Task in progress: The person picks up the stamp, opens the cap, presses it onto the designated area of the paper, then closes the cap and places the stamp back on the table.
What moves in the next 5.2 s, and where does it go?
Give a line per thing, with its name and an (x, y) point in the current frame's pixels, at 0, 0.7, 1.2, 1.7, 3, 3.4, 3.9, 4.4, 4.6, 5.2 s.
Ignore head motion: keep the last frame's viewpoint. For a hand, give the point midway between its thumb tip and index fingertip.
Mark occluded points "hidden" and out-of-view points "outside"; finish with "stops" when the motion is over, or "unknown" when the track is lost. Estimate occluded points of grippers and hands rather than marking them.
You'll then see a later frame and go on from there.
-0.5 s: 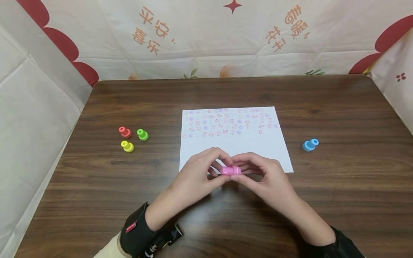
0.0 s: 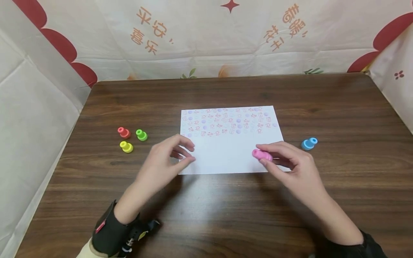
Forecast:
pink stamp: (260, 154) (329, 129) (336, 134) (335, 138) (322, 152) stops
pink stamp cap: (268, 157) (323, 134) (327, 135) (327, 139) (317, 154) stops
yellow stamp: (126, 147) (126, 147) (126, 147) (127, 146) (128, 147) (130, 146) (131, 144) (137, 142) (143, 140) (170, 144)
yellow stamp cap: (128, 149) (128, 149) (128, 149) (128, 149) (133, 148) (135, 146) (136, 145) (144, 142) (150, 140) (177, 144)
left hand: (201, 154) (149, 136) (139, 140) (139, 143) (132, 146) (134, 145) (135, 144) (142, 142) (146, 141) (173, 145)
right hand: (265, 157) (334, 128) (341, 133) (341, 137) (327, 150) (327, 150) (336, 145) (331, 137) (320, 136) (268, 138)

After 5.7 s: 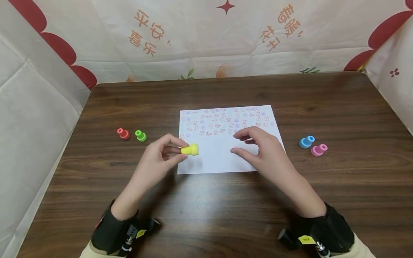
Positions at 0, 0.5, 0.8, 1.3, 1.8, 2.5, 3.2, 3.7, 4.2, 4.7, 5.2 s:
yellow stamp: (189, 150) (207, 158) (206, 159) (199, 155) (207, 150) (229, 132) (262, 119) (270, 120) (268, 123) (268, 126) (270, 128)
yellow stamp cap: (196, 149) (213, 158) (216, 158) (236, 153) (248, 158) (253, 163) (255, 167) (262, 167) (265, 168) stops
left hand: (193, 152) (210, 160) (207, 160) (201, 156) (209, 151) (233, 133) (269, 118) (278, 120) (277, 122) (277, 125) (275, 125)
right hand: (240, 145) (221, 158) (223, 159) (241, 156) (253, 159) (259, 165) (260, 169) (267, 170) (271, 170) stops

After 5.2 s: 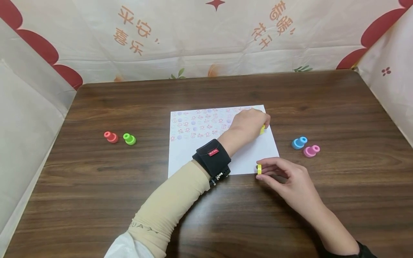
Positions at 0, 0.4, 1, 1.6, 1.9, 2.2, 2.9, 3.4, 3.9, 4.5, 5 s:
yellow stamp: (263, 129) (263, 129) (264, 131) (263, 131) (263, 131) (263, 131) (249, 131) (227, 157) (220, 169) (219, 173) (220, 177)
yellow stamp cap: (259, 169) (259, 169) (259, 170) (259, 171) (261, 172) (262, 172) (260, 164) (243, 164) (231, 169) (229, 173) (228, 177)
left hand: (268, 126) (268, 127) (268, 127) (267, 127) (268, 127) (269, 127) (257, 132) (235, 159) (228, 171) (229, 176) (230, 179)
right hand: (264, 172) (264, 172) (265, 173) (265, 175) (266, 175) (268, 175) (265, 168) (249, 168) (236, 173) (233, 177) (231, 179)

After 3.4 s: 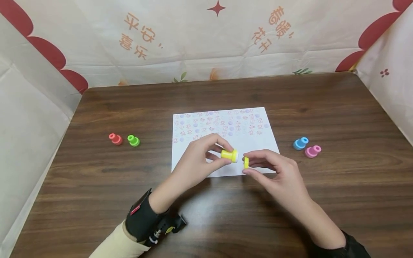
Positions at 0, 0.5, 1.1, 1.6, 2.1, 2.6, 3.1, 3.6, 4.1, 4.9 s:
yellow stamp: (230, 156) (223, 168) (223, 171) (223, 175) (228, 172) (249, 156) (281, 138) (338, 120) (351, 128) (337, 136)
yellow stamp cap: (246, 163) (234, 168) (232, 171) (232, 175) (237, 172) (258, 158) (292, 141) (344, 127) (344, 131) (331, 139)
left hand: (238, 157) (231, 169) (233, 174) (233, 177) (230, 174) (213, 163) (187, 151) (164, 146) (155, 148) (142, 147)
right hand: (251, 166) (238, 171) (236, 175) (234, 177) (237, 174) (258, 160) (290, 139) (342, 120) (354, 125) (345, 135)

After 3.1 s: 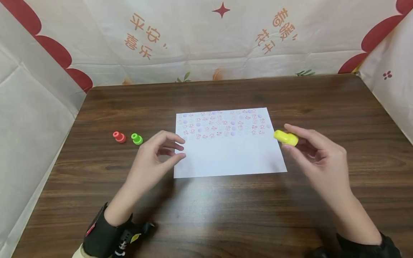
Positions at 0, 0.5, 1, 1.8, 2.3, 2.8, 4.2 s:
yellow stamp: (284, 137) (338, 120) (352, 128) (338, 137) (334, 139) (332, 142) (333, 144)
yellow stamp cap: (294, 140) (346, 126) (346, 132) (333, 140) (328, 142) (327, 144) (328, 146)
left hand: (191, 149) (168, 144) (158, 146) (146, 145) (131, 138) (121, 130) (121, 136)
right hand: (292, 139) (344, 120) (356, 125) (347, 136) (344, 139) (341, 140) (349, 138)

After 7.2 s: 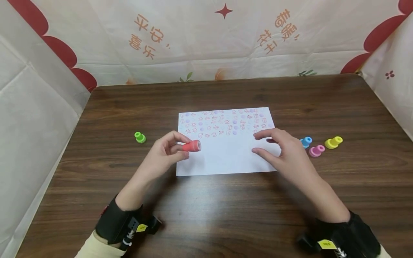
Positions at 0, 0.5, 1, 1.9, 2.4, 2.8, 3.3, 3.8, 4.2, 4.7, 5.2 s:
red stamp: (190, 147) (204, 155) (210, 161) (205, 150) (219, 137) (243, 126) (266, 125) (273, 124) (275, 128) stops
red stamp cap: (197, 145) (212, 155) (217, 160) (235, 151) (244, 162) (248, 168) (253, 171) (260, 171) (262, 171) (266, 171) (268, 171)
left hand: (196, 148) (209, 158) (214, 163) (209, 152) (224, 137) (246, 126) (272, 124) (283, 124) (283, 125) (282, 128) (281, 128)
right hand: (261, 145) (233, 156) (222, 161) (240, 155) (249, 164) (252, 169) (258, 173) (265, 173) (267, 173) (271, 174) (273, 174)

